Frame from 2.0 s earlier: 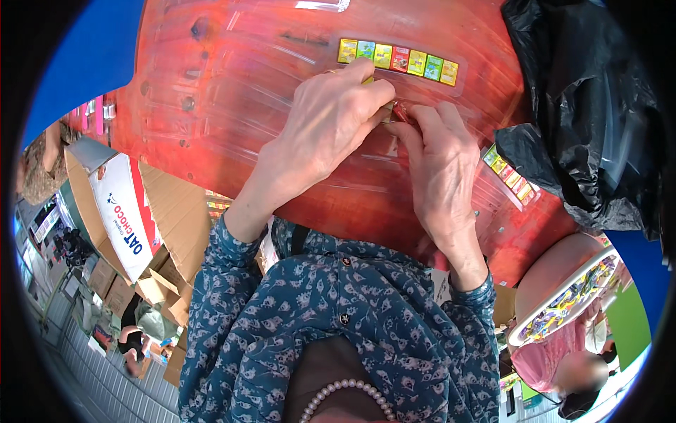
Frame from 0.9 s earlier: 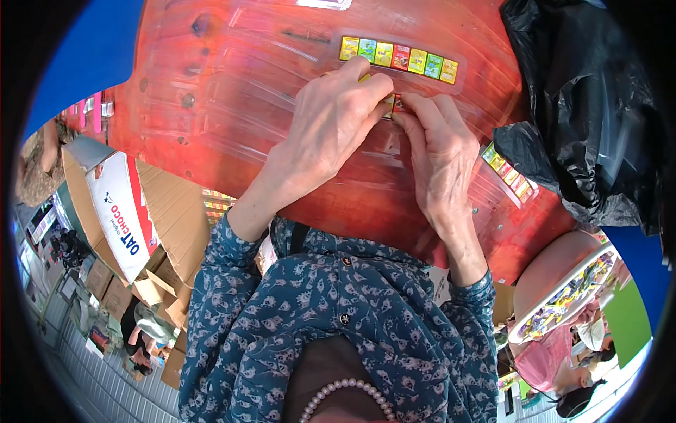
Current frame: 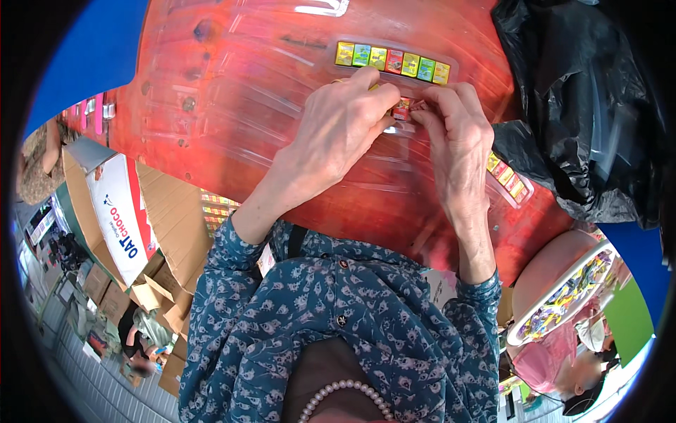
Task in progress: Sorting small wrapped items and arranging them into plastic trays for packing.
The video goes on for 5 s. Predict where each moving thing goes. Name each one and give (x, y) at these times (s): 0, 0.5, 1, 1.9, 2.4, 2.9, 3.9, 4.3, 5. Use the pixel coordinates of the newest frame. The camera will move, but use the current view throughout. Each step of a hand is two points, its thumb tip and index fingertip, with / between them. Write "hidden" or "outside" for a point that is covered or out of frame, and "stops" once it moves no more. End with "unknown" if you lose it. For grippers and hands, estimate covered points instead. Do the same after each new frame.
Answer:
red wrapped candy: hidden hidden (441, 113) (416, 96) (426, 102) (434, 107) stops
green wrapped candy: hidden hidden (375, 96) (387, 103) (405, 126) (398, 107) (397, 99) (480, 109) (452, 118)
bunch of mostly red candies: hidden hidden (365, 100) (361, 127) (383, 132) (362, 137) (363, 126) (374, 127) (369, 118)
left hand: (386, 117)/(386, 103) (388, 116)/(386, 101) (398, 106)/(393, 94) (369, 63)/(410, 78) (391, 64)/(419, 89) (383, 79)/(403, 84) (377, 70)/(398, 78) (388, 75)/(407, 86) (393, 82)/(405, 91)
right hand: (424, 114)/(426, 98) (426, 107)/(424, 93) (447, 122)/(451, 106) (417, 109)/(425, 91) (412, 103)/(417, 87) (442, 108)/(448, 99) (446, 119)/(450, 103) (481, 111)/(486, 99) (463, 117)/(470, 108)

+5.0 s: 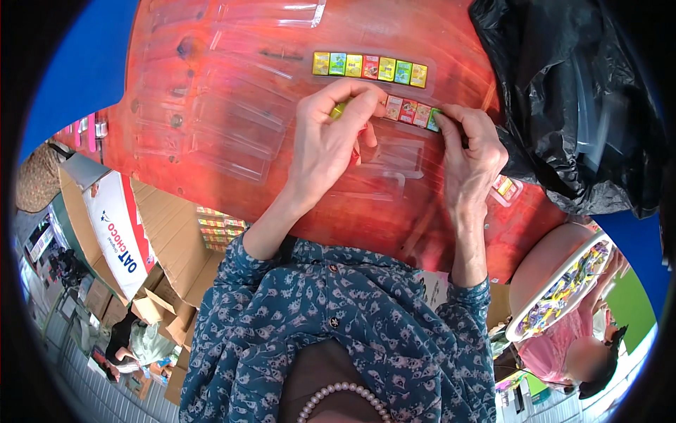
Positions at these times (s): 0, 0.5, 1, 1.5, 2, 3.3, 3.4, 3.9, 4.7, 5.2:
yellow wrapped candy: hidden (323, 107) (329, 111) (382, 105) (447, 126) stops
bunch of mostly red candies: (349, 127) (335, 119) (345, 120) (335, 141) (333, 135) (318, 148) (319, 148) (336, 144) (305, 159) (336, 91)
red wrapped candy: hidden hidden hidden hidden hidden (424, 92) (438, 90) (456, 124) (375, 153) (374, 154)
left hand: (370, 89)/(383, 97) (317, 71)/(367, 68) (311, 72)/(366, 69) (304, 91)/(348, 95) (320, 90)/(352, 94) (306, 100)/(337, 95) (309, 99)/(339, 95) (331, 93)/(357, 98) (284, 117)/(330, 112) (316, 53)/(359, 49)
right hand: (445, 118)/(451, 109) (382, 161)/(400, 121) (374, 124)/(379, 94) (395, 124)/(394, 106) (456, 123)/(460, 115) (435, 87)/(438, 79) (448, 87)/(452, 78) (464, 122)/(466, 114) (387, 153)/(388, 145) (349, 136)/(355, 100)

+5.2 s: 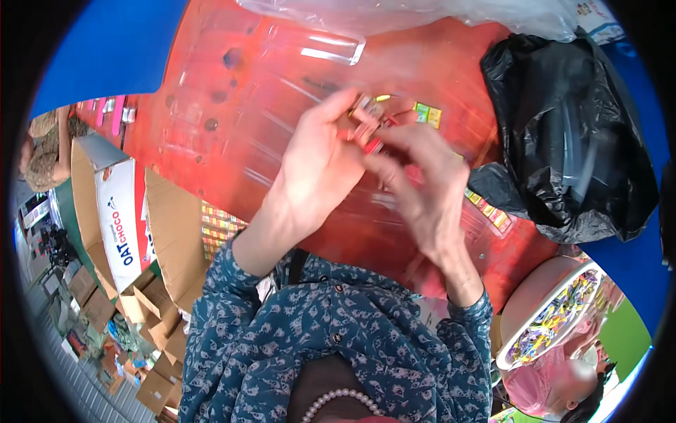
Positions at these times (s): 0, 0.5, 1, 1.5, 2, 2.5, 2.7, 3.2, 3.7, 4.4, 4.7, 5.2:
bunch of mostly red candies: (367, 123) (445, 68) hidden hidden hidden hidden hidden hidden hidden hidden hidden hidden
pink wrapped candy: hidden hidden (444, 66) (454, 68) (417, 182) (403, 181) (397, 184) stops
pink wrapped candy: hidden hidden hidden (462, 65) (428, 178) (419, 180) (416, 182) (408, 187) stops
yellow wrapped candy: hidden (452, 53) (427, 57) stops
red-orange wrapped candy: hidden hidden hidden hidden hidden hidden hidden (371, 171) (397, 65) (417, 54) (426, 50) hidden
pink wrapped candy: hidden (478, 49) (478, 49) (478, 49) (478, 49) (478, 49) (478, 49) (478, 49) (478, 49) (459, 66) (437, 74) (429, 71)
red wrapped candy: hidden hidden hidden hidden (460, 91) (460, 91) (460, 91) (460, 91) (467, 66) (455, 74) (440, 84) (436, 85)
left hand: (355, 87)/(390, 90) (447, 53)/(455, 52) (422, 56)/(431, 42) (426, 59)/(428, 60) (380, 166)/(382, 156) (374, 185)/(380, 170) (367, 185)/(376, 170) (368, 174)/(372, 161) (397, 64)/(399, 57) (409, 52)/(420, 41) (426, 42)/(431, 37) (427, 49)/(434, 42)
right hand: (376, 162)/(385, 133) (457, 80)/(460, 74) (444, 78)/(449, 53) (452, 66)/(467, 60) (411, 185)/(432, 174) (410, 191)/(423, 179) (414, 191)/(415, 178) (438, 167)/(441, 157) (470, 74)/(478, 74) (460, 79)/(463, 60) (450, 91)/(442, 74) (450, 92)/(443, 77)

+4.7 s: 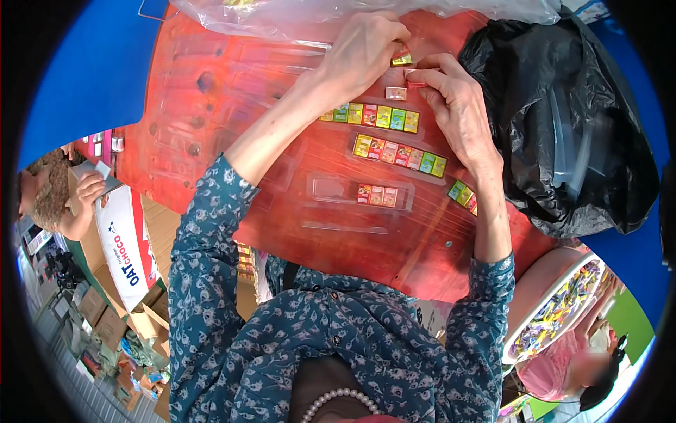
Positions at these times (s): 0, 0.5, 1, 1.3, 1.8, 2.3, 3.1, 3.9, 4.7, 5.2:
yellow wrapped candy: (401, 58) (400, 59) (408, 61) (403, 65) (393, 71) (330, 184) (335, 193) (338, 190) (332, 192) (332, 192)
red-orange wrapped candy: (399, 50) hidden hidden hidden (396, 53) hidden hidden (324, 180) (324, 187) (317, 192)
pink wrapped candy: (412, 74) (403, 71) (409, 71) (412, 69) (396, 84) (335, 197) (342, 203) (350, 197) (345, 190) (346, 193)
red wrapped candy: (416, 85) (412, 86) (443, 85) (445, 84) (446, 83) (448, 81) (448, 81) (448, 81) (448, 81) (443, 87)
left hand: (398, 41)/(404, 35) (400, 48)/(407, 40) (406, 68)/(413, 53) (405, 76)/(406, 65) (405, 62)/(418, 25) (336, 197)/(340, 160) (340, 203)/(341, 162) (325, 195)/(325, 176) (322, 198)/(322, 182) (316, 199)/(318, 184)
right hand: (427, 90)/(417, 74) (429, 91)/(418, 76) (449, 92)/(449, 80) (449, 91)/(453, 78) (431, 101)/(434, 84) (399, 167)/(399, 153) (342, 181)/(341, 171) (352, 186)/(347, 176) (366, 200)/(364, 191) (439, 105)/(443, 88)

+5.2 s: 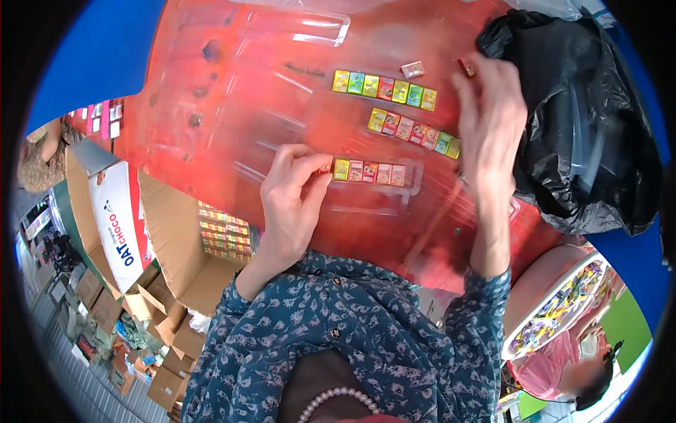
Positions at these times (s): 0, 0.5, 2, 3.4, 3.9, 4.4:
red wrapped candy: (466, 68) (411, 105) (420, 137) hidden hidden hidden
left hand: (325, 174)/(328, 158) (313, 165)/(313, 148) (326, 160)/(325, 152) outside unknown
right hand: (462, 85)/(466, 68) (422, 113)/(422, 93) (414, 147)/(415, 122) outside unknown

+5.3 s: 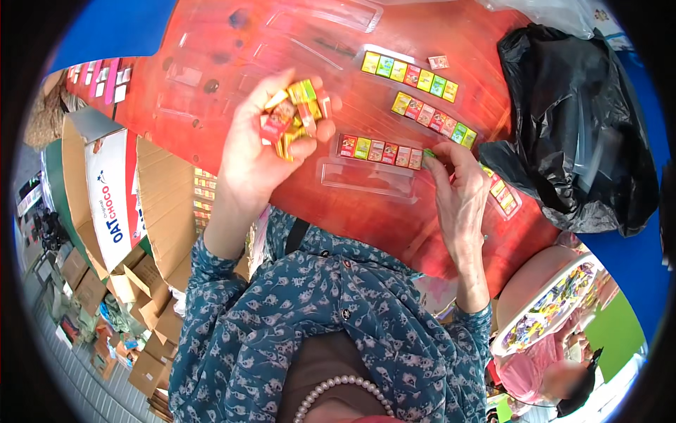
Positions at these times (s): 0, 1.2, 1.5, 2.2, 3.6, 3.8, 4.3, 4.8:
yellow wrapped candy: (362, 148) (362, 148) (362, 148) hidden hidden (375, 134) (378, 127) (378, 127)
red-orange wrapped candy: (348, 146) (348, 146) (348, 146) (348, 146) (346, 145) (361, 131) (363, 122) (363, 122)
bunch of yellow and red candies: (293, 116) (291, 152) (297, 150) hidden (294, 153) (292, 156) (308, 163) (338, 183)
clear plastic tray: (388, 153) (387, 153) (386, 154) (387, 154) (386, 156) (400, 146) (402, 138) (402, 138)
left hand: (279, 70)/(316, 80) (272, 113)/(305, 122) (280, 109)/(317, 114) unknown
right hand: (432, 161)/(439, 154) (370, 174)/(357, 147) (440, 162)/(443, 143) (361, 165)/(358, 142) (360, 154)/(362, 142) (361, 166)/(365, 153) (374, 187)/(374, 165) (355, 187)/(371, 149)

